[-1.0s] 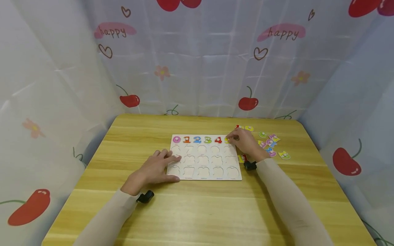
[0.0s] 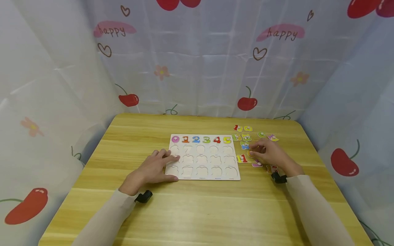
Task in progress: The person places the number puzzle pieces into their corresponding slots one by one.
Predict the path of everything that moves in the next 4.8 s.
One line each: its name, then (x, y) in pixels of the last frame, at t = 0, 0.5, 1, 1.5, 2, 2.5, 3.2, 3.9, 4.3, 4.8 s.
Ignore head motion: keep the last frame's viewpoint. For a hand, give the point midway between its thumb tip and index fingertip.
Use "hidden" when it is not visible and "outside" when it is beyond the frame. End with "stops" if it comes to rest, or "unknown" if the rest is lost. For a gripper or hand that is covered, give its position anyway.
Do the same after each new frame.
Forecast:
orange-yellow number 6 piece: (252, 154) (252, 153) (251, 153) (234, 145) (197, 146) (176, 150) stops
right hand: (251, 152) (252, 154) (253, 153) (236, 145) (199, 145) (178, 149) (177, 150) (198, 145) (216, 143) (250, 154)

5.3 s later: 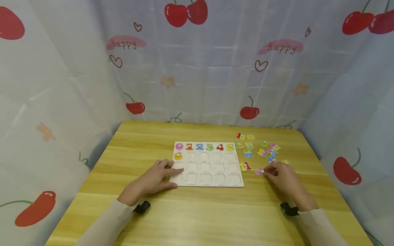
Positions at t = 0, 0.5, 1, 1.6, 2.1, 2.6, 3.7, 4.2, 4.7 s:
pink number 7 piece: (260, 171) (258, 171) (257, 166) (215, 156) (193, 155) stops
right hand: (265, 174) (262, 173) (258, 166) (217, 157) (194, 155) (193, 156) (225, 142) (251, 134) (251, 136)

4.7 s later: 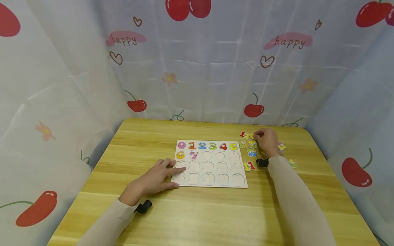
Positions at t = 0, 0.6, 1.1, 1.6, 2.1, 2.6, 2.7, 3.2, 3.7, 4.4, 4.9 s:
yellow number 8 piece: (253, 136) (242, 134) (217, 148) (206, 157) stops
right hand: (255, 135) (243, 133) (219, 148) (208, 156) (206, 155) (207, 156) (207, 156) (207, 156) (211, 155) (257, 138) (270, 140)

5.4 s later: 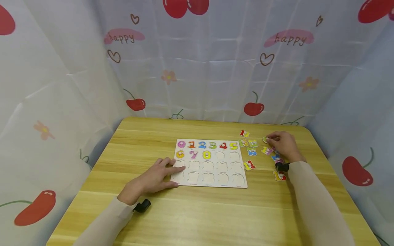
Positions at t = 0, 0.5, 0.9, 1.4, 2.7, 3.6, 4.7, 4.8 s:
green number 9 piece: (266, 140) (256, 139) (235, 145) (220, 154) stops
right hand: (268, 139) (258, 139) (236, 146) (221, 155) (243, 153) (284, 147) (276, 148) (274, 147)

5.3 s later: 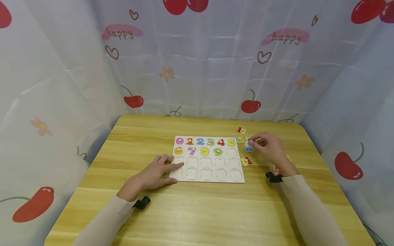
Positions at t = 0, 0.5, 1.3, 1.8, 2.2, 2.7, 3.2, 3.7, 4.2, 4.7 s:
blue and pink number 10 piece: (249, 144) (231, 149) stops
yellow and red number 11 piece: (246, 161) (246, 161) (246, 161) (246, 161) (246, 161) (246, 161) (246, 162) (235, 154) (192, 160) (178, 162)
right hand: (251, 142) (233, 149) (233, 153) (235, 152) (247, 143) (254, 145) (248, 163) (236, 155) (193, 160) (179, 162)

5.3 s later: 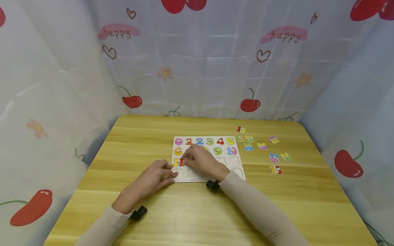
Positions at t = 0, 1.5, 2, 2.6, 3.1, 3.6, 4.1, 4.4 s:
green and blue number 12 piece: (248, 147) (247, 147) (225, 149) (194, 161) stops
right hand: (185, 160) (248, 146) (228, 149) (195, 161) (192, 162) (196, 161) (220, 148) (239, 140)

